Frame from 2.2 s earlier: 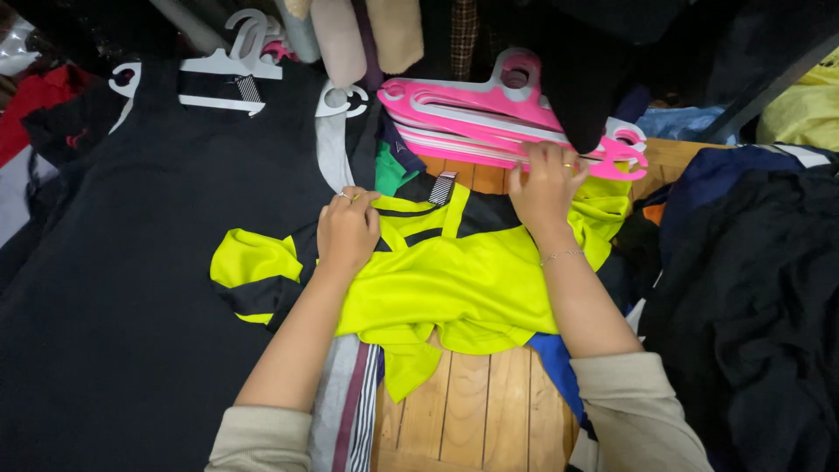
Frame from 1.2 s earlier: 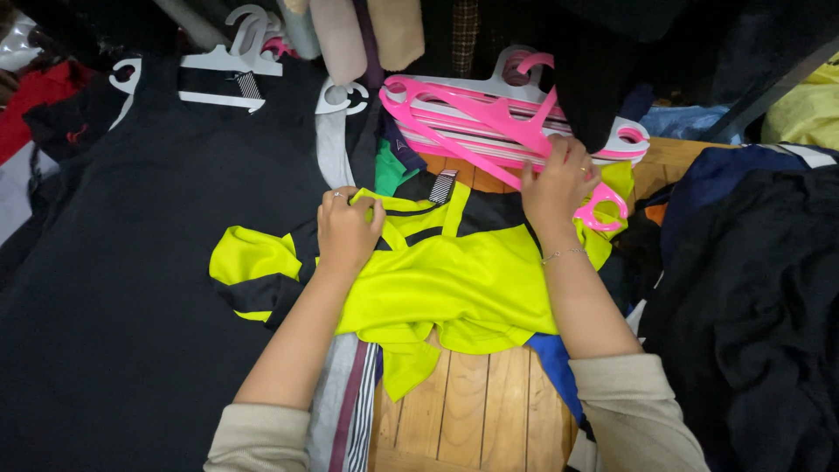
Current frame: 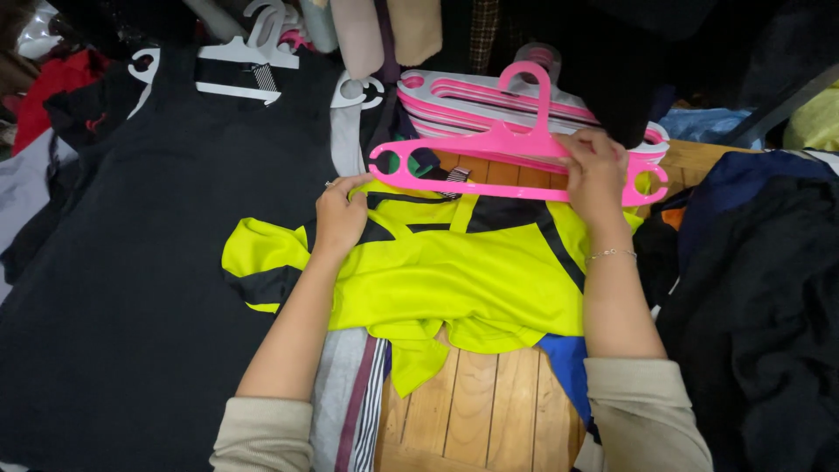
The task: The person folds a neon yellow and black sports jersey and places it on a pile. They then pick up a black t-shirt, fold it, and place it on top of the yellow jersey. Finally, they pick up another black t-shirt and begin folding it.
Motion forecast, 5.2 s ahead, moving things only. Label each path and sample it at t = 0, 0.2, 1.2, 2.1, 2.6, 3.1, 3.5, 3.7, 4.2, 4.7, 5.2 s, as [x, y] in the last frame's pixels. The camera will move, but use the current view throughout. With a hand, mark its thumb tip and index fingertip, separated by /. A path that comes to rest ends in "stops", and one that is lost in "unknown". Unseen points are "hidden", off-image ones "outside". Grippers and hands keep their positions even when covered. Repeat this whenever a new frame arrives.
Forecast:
pink plastic hanger: [518, 155] [522, 154] [470, 188] [430, 206] [417, 194] [400, 174] [405, 172] [404, 172] [410, 176] [414, 185] [431, 189]
left hand: [359, 194]/[373, 176] [360, 194]/[372, 173] [399, 200]/[405, 165] [411, 206]/[420, 171] [380, 209]/[362, 197] [366, 198]/[350, 201] [364, 201]/[351, 201] [360, 202]/[347, 200] [366, 207]/[353, 202] [374, 211]/[355, 211] [393, 198]/[371, 198]
right hand: [563, 159]/[555, 141] [568, 156]/[561, 137] [494, 185]/[488, 167] [443, 209]/[437, 188] [446, 200]/[451, 187] [468, 221]/[449, 217] [502, 209]/[499, 197] [515, 192]/[516, 182] [530, 181]/[534, 174] [533, 177]/[534, 171] [483, 194]/[477, 185]

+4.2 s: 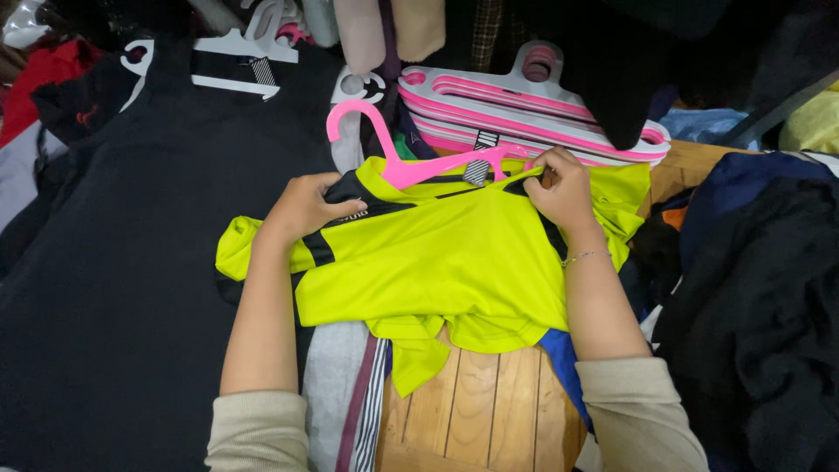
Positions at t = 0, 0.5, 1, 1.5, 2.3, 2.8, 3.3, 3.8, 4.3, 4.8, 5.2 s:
neon yellow and black sports jersey: [439, 260] [441, 260] [438, 269] [445, 267] [459, 257] [457, 258] [454, 253] [436, 245] [391, 258] [324, 253] [297, 193]
pink plastic hanger: [412, 174] [415, 184] [432, 188] [439, 191] [475, 157] [475, 158] [470, 156] [452, 143] [399, 160] [318, 148] [237, 43]
left hand: [366, 205]/[353, 200] [374, 210]/[355, 210] [394, 197]/[371, 197] [394, 192]/[373, 203] [391, 214]/[389, 153] [390, 212]/[382, 158] [302, 188]/[281, 179] [255, 233]/[254, 205] [179, 231]/[182, 213] [57, 244]/[95, 223] [133, 227]/[159, 206]
right hand: [531, 180]/[535, 173] [534, 177]/[536, 171] [485, 193]/[479, 185] [507, 194]/[506, 177] [551, 180]/[558, 160] [535, 224]/[551, 165] [526, 224]/[534, 159] [506, 216]/[524, 152] [463, 231]/[478, 167] [389, 219]/[398, 145] [313, 121]/[331, 68]

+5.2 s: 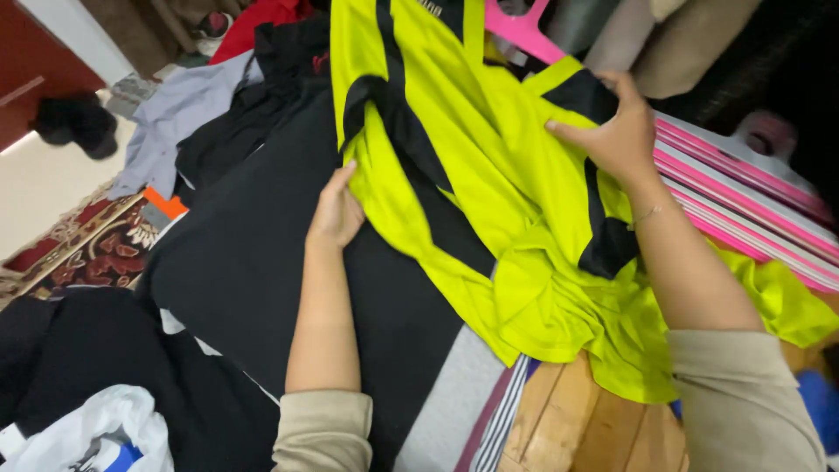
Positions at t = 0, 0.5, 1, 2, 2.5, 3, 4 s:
neon yellow and black sports jersey: [505, 184] [495, 178] [489, 166] [496, 169] [497, 171] [492, 171] [427, 161]
pink plastic hanger: [522, 34] [489, 53] [484, 41] [486, 41] [486, 41] [486, 41] [484, 23]
left hand: [355, 165]/[375, 154] [289, 159]/[267, 152] [347, 173]/[351, 154] [230, 165]/[177, 183] [425, 176]/[423, 170] [439, 179]/[441, 179] [313, 166]/[310, 173]
right hand: [554, 122]/[596, 79] [521, 120]/[554, 77] [514, 107]/[547, 65] [514, 110]/[551, 66] [515, 111]/[551, 69] [514, 112]/[550, 69] [516, 94]/[554, 55]

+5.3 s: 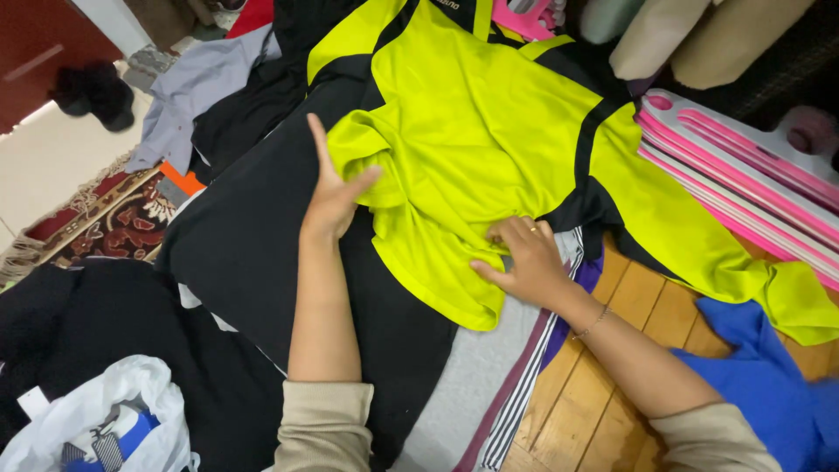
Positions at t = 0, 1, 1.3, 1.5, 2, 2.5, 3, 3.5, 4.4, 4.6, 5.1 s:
neon yellow and black sports jersey: [478, 144] [480, 131] [477, 133] [474, 133] [469, 137] [449, 166] [402, 211] [377, 238] [409, 238] stops
left hand: [381, 167]/[309, 117] [368, 160]/[315, 125] [344, 166]/[318, 147] [321, 163]/[290, 151] [290, 156]/[268, 142] [170, 183]/[163, 149] [131, 264]/[140, 223] [82, 239]/[67, 219] [471, 384]/[457, 371] [459, 368]/[458, 364] [469, 424]/[462, 410]
right hand: [471, 262]/[490, 239] [492, 230]/[510, 195] [501, 209]/[497, 209] [542, 197]/[531, 203] [522, 226]/[519, 211] [516, 304]/[498, 287] [437, 427]/[436, 417] outside [554, 253]/[566, 223] [590, 231]/[593, 214] [588, 258]/[571, 234]

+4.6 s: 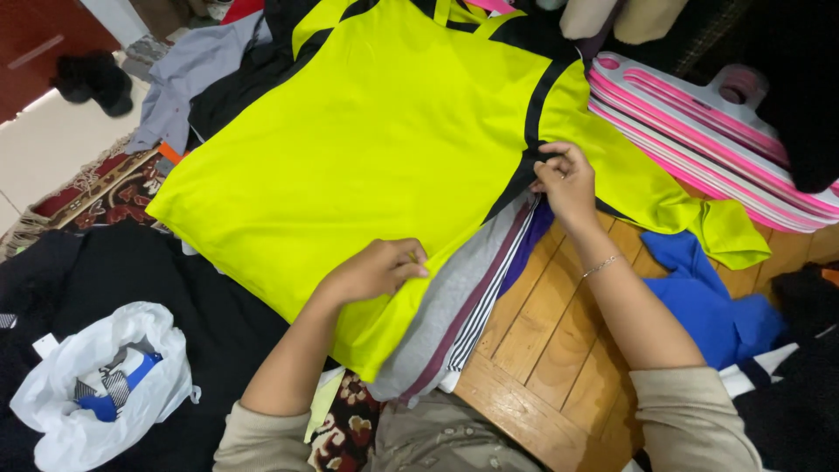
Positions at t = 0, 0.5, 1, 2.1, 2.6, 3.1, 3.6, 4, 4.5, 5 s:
neon yellow and black sports jersey: [380, 168] [383, 172] [375, 164] [383, 135] [394, 130] [384, 135] [397, 129] [388, 130] [390, 145] [388, 163]
left hand: [422, 273]/[422, 271] [431, 321]/[426, 311] [493, 186]/[503, 170] [570, 147]/[599, 131] [627, 151]/[620, 164] [600, 155]/[612, 142] [637, 150]/[637, 170] [584, 99]/[563, 111] [327, 74]/[311, 38] [345, 110]/[334, 87]
right hand: [539, 164]/[542, 149] [540, 191]/[524, 169] [592, 180]/[587, 168] [670, 187]/[685, 196] [649, 154]/[630, 150] [620, 221]/[628, 206] [648, 157]/[648, 144] [633, 154]/[630, 154] [594, 151]/[598, 131] [570, 122]/[571, 108]

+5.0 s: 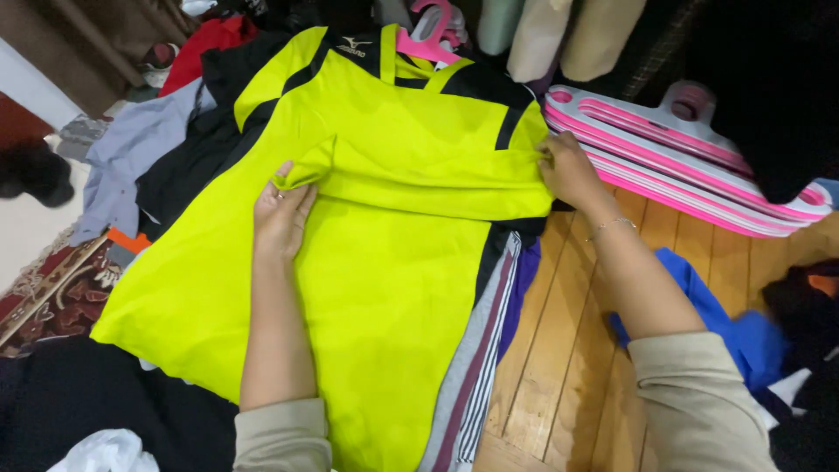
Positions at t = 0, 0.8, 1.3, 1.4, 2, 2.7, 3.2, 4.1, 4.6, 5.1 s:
neon yellow and black sports jersey: [361, 236] [371, 234] [363, 225] [364, 225] [360, 230] [490, 163] stops
left hand: [306, 189]/[290, 165] [222, 177]/[225, 167] [297, 175]/[279, 150] [344, 176]/[345, 156] [376, 202]/[387, 169] [563, 233]/[584, 221] [795, 309]/[812, 304] outside outside outside
right hand: [540, 164]/[538, 150] [509, 92]/[520, 92] [458, 122]/[460, 118] [429, 155]/[435, 142] [429, 186]/[430, 166] [617, 210]/[622, 200] outside outside outside outside

